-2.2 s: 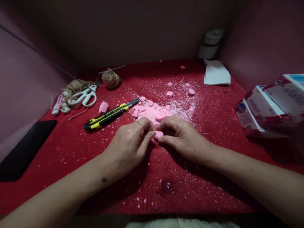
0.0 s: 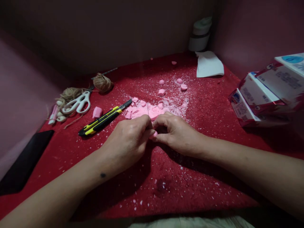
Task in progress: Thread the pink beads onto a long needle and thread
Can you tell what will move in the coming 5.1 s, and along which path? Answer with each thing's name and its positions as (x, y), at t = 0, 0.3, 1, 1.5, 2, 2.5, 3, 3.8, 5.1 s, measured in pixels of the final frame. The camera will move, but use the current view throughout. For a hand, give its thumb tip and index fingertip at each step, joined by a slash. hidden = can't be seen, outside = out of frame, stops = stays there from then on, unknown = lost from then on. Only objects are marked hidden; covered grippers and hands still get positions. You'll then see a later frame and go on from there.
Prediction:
long thin wire needle: (144, 81) (141, 76) (72, 61) (9, 4) (2, 41) (45, 3) (108, 65) (113, 64) (34, 31)
left hand: (151, 130)/(148, 137) (151, 129)/(149, 134) (148, 126)/(144, 134) (152, 127)/(146, 133) (152, 128)/(146, 136) (148, 123)/(145, 136) (149, 124)/(141, 133) (155, 128)/(146, 129) (146, 120)/(139, 123)
right hand: (152, 135)/(154, 135) (152, 134)/(154, 135) (151, 134)/(152, 135) (152, 131)/(151, 140) (153, 135)/(154, 143) (151, 136)/(157, 143) (152, 140)/(155, 143) (155, 139)/(157, 141) (158, 136)/(157, 139)

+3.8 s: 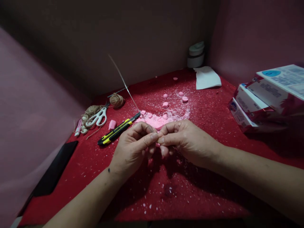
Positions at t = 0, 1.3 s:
long thin wire needle: (128, 91) (89, 81)
left hand: (159, 135)/(153, 137) (152, 129)/(147, 131)

